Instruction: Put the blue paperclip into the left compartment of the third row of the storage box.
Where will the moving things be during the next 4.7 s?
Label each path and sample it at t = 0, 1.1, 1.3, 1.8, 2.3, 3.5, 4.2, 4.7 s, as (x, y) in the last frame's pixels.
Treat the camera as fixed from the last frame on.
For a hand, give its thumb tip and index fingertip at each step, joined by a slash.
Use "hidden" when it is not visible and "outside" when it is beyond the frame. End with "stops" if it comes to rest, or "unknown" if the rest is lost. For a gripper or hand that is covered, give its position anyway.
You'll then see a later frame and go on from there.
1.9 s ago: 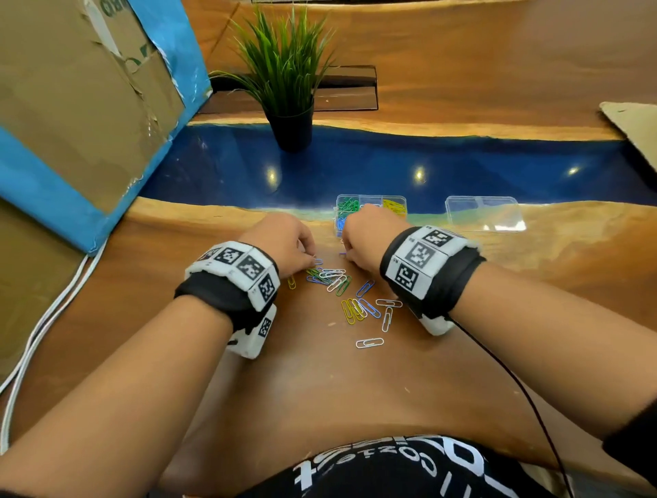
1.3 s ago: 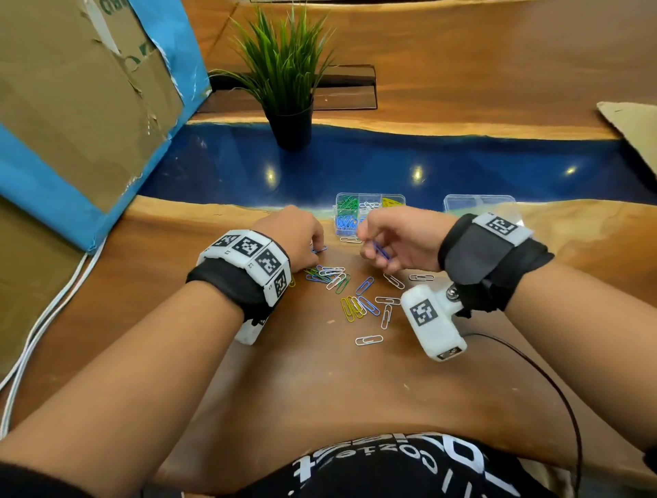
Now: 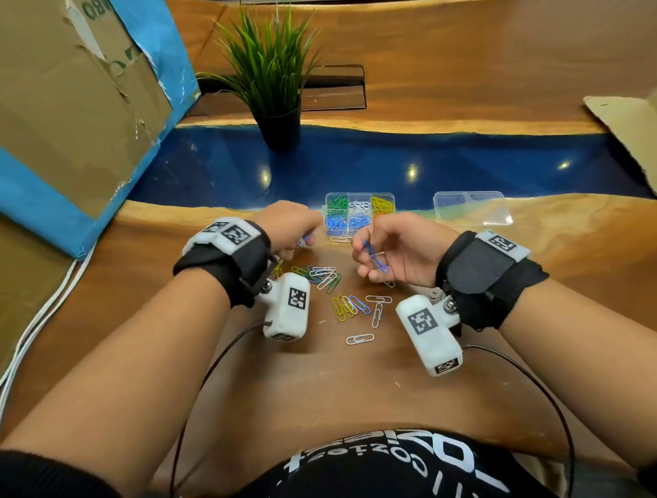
blue paperclip: (371, 249) hidden hidden hidden hidden hidden (364, 204) hidden
blue paperclip: (359, 305) hidden hidden hidden hidden hidden (364, 203) hidden
blue paperclip: (380, 265) hidden hidden hidden hidden hidden (364, 204) hidden
blue paperclip: (313, 278) (313, 278) (313, 278) (313, 278) (305, 273) hidden (360, 200) hidden
left hand: (313, 227)/(313, 237) (307, 275)/(305, 275) (303, 281)/(301, 279) (287, 254)/(280, 253) (283, 254)/(286, 254) (305, 218)/(323, 209) (313, 204)/(324, 194) (316, 194)/(321, 194)
right hand: (366, 243)/(356, 246) (348, 249)/(349, 250) (343, 241)/(341, 231) (335, 246)/(334, 252) (312, 263)/(310, 263) (310, 262)/(333, 261) (342, 185)/(340, 193) (340, 174)/(339, 190)

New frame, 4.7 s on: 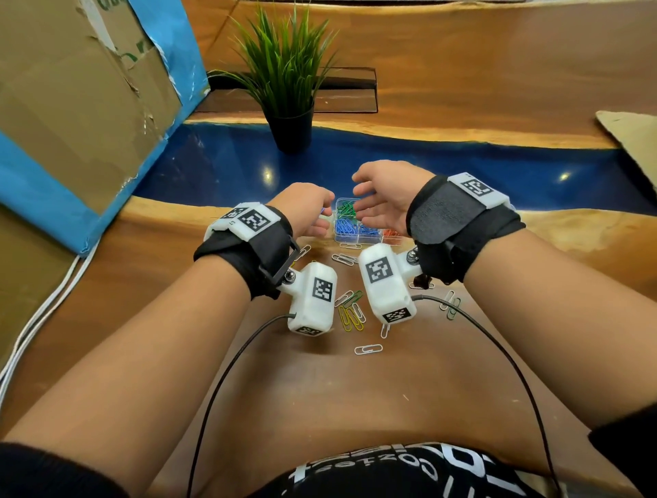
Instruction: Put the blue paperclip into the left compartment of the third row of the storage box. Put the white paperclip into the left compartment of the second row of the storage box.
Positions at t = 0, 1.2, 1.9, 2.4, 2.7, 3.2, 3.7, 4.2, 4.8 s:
white paperclip: (393, 288) (393, 288) (393, 288) (382, 274) (383, 270) (385, 263) (383, 267) hidden hidden
white paperclip: (344, 260) (344, 260) (344, 260) (344, 260) (355, 263) (363, 260) (362, 258) (365, 263) (338, 250)
left hand: (328, 200)/(332, 199) (351, 214)/(350, 207) (329, 246)/(334, 252) (345, 255)/(344, 259) (335, 256)/(335, 264) (340, 252)/(355, 249) (350, 230)/(348, 236) (363, 254)/(362, 257) (348, 241)/(349, 243)
right hand: (354, 180)/(351, 196) (390, 220)/(364, 218) (387, 254)/(381, 262) (382, 271)/(358, 256) (374, 259)/(356, 246) (393, 252)/(384, 261) (391, 257)/(386, 258) (383, 253)/(397, 263) (416, 283)/(419, 277)

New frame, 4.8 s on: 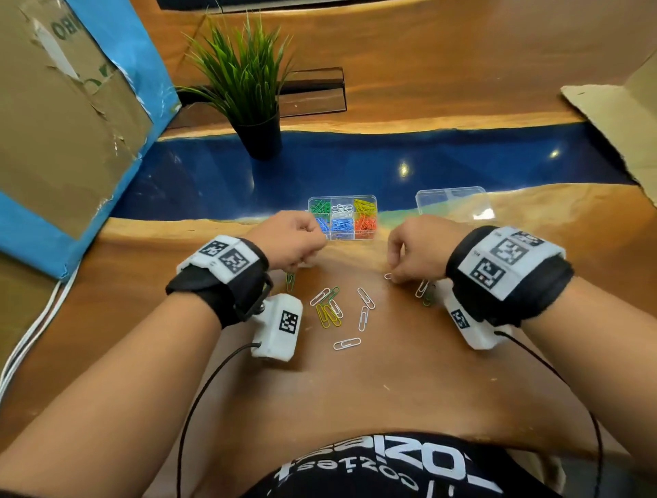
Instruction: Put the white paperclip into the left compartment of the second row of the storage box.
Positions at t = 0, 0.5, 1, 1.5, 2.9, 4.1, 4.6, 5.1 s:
white paperclip: (390, 276) (380, 236) (370, 196) hidden hidden hidden hidden hidden
white paperclip: (320, 297) (320, 297) hidden hidden hidden (318, 286) (318, 273) (322, 235)
white paperclip: (309, 250) (282, 241) (315, 201) hidden hidden hidden hidden hidden
white paperclip: (422, 289) (422, 289) (422, 289) (422, 289) (392, 246) hidden hidden hidden
left hand: (320, 240)/(319, 242) (297, 227)/(302, 229) (331, 158)/(336, 187) (343, 156)/(345, 175) (347, 302)/(352, 296) (318, 285)/(313, 278) (315, 280)/(313, 278) (309, 248)/(326, 246)
right hand: (391, 274)/(393, 268) (376, 266)/(393, 270) (358, 183)/(350, 192) (348, 167)/(349, 178) (391, 262)/(390, 263) (361, 318)/(352, 308) (357, 319)/(370, 317) (370, 309)/(368, 307)

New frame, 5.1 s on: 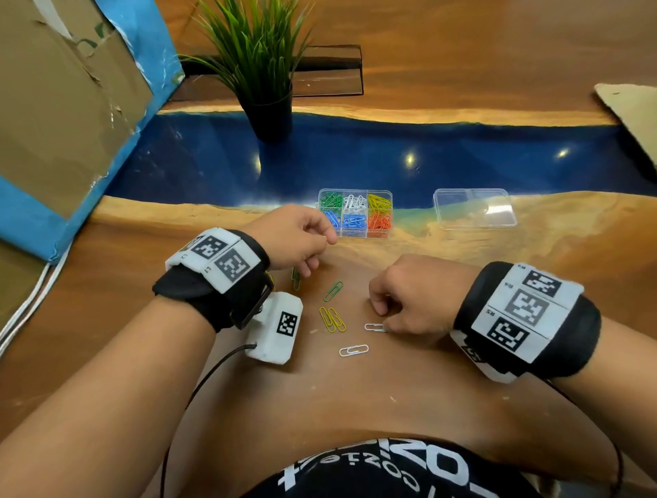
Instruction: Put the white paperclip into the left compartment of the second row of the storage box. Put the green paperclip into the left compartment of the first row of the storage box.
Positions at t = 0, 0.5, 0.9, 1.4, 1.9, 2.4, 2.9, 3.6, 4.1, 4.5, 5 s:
white paperclip: (353, 350) (353, 350) (353, 350) (353, 350) (353, 350) (353, 350) (347, 353) (359, 248) (363, 193) hidden hidden
white paperclip: (376, 328) (383, 248) (388, 191) hidden hidden hidden hidden hidden hidden hidden hidden
white paperclip: (333, 233) (339, 195) (346, 192) hidden hidden hidden hidden hidden hidden hidden hidden
white paperclip: hidden hidden hidden hidden hidden (280, 257) hidden hidden (348, 200) hidden hidden
left hand: (318, 244)/(337, 245) (325, 198)/(350, 192) (353, 175)/(339, 164) (361, 164)/(364, 180) (345, 170)/(349, 187) (288, 235)/(289, 240) (286, 240)/(288, 239) (317, 222)/(314, 222) (348, 189)/(351, 191) (342, 181)/(355, 177) (304, 192)/(312, 193)
right hand: (380, 315)/(378, 312) (371, 245)/(380, 250) (374, 175)/(361, 177) (361, 164)/(364, 178) (351, 163)/(354, 173) (322, 287)/(313, 291) (350, 343)/(333, 353) (354, 239)/(344, 243) (369, 185)/(364, 181) (371, 182)/(355, 182) (374, 191)/(344, 186)

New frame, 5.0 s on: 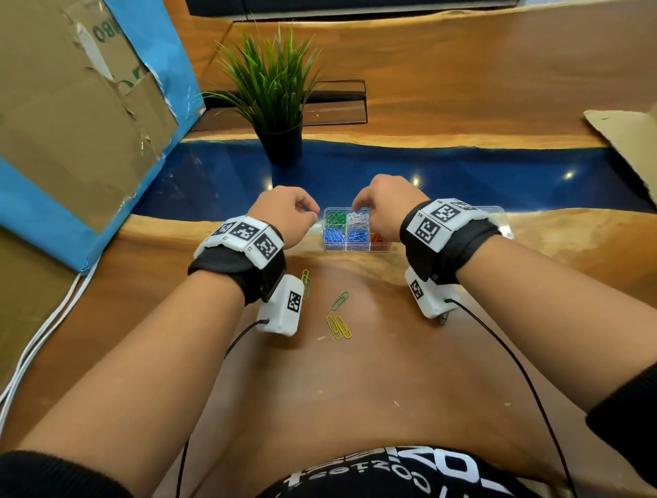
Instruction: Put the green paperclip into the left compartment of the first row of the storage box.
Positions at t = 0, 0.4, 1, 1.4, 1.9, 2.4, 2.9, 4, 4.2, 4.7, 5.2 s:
green paperclip: (340, 300) (340, 300) (340, 300) (340, 300) (339, 300) (352, 304) (409, 308) (341, 213) hidden hidden hidden
green paperclip: (443, 318) (443, 318) (443, 318) (443, 318) (443, 318) (426, 313) (409, 308) (341, 213) hidden hidden hidden
green paperclip: (306, 284) (306, 284) (300, 273) (296, 265) (290, 255) hidden hidden (335, 211) hidden hidden hidden
left hand: (312, 209)/(319, 210) (289, 257)/(293, 252) (321, 285)/(296, 279) (308, 279)/(297, 276) (292, 266)/(291, 256) (319, 261)/(325, 267) (336, 246)/(355, 241) (339, 209)/(339, 204) (321, 200)/(333, 194) (305, 210)/(332, 206) (299, 241)/(290, 244)
right hand: (377, 208)/(349, 204) (376, 217)/(350, 215) (439, 313)/(421, 323) (410, 304)/(395, 307) (346, 287)/(333, 287) (353, 306)/(358, 304) (412, 297)/(401, 304) (343, 208)/(338, 210) (339, 206)/(327, 203) (351, 205)/(333, 215) (328, 233)/(317, 242)

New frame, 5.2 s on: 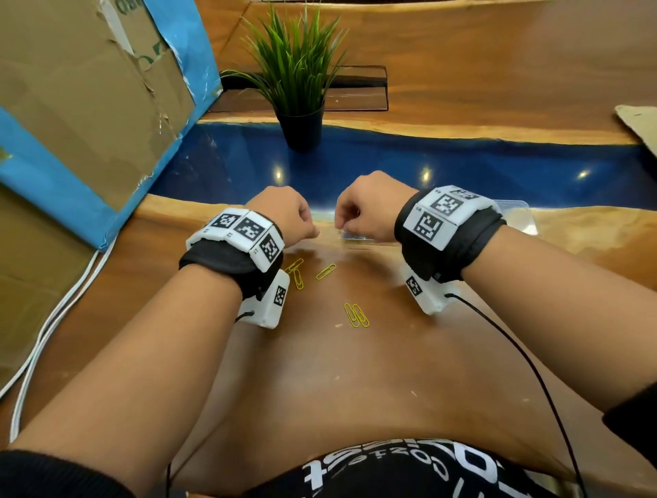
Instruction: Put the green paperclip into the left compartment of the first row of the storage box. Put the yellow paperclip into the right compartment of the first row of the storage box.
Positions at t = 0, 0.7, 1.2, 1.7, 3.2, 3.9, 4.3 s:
yellow paperclip: (352, 314) (352, 314) (352, 314) (352, 314) (322, 323) hidden hidden
yellow paperclip: (325, 271) (340, 273) hidden hidden hidden hidden hidden
yellow paperclip: (299, 278) (299, 278) (299, 278) (299, 278) hidden hidden (318, 239)
yellow paperclip: (294, 266) hidden hidden hidden hidden hidden (318, 239)
left hand: (318, 227)/(309, 230) (298, 255)/(297, 255) (295, 259)/(294, 256) (287, 242)/(288, 255) (294, 281)/(290, 274) (311, 269)/(303, 280) (320, 228)/(329, 236)
right hand: (349, 220)/(337, 228) (344, 272)/(330, 272) (352, 292)/(361, 288) (358, 291)/(374, 295) (332, 314)/(334, 316) (316, 317)/(324, 309) (345, 266)/(356, 274)

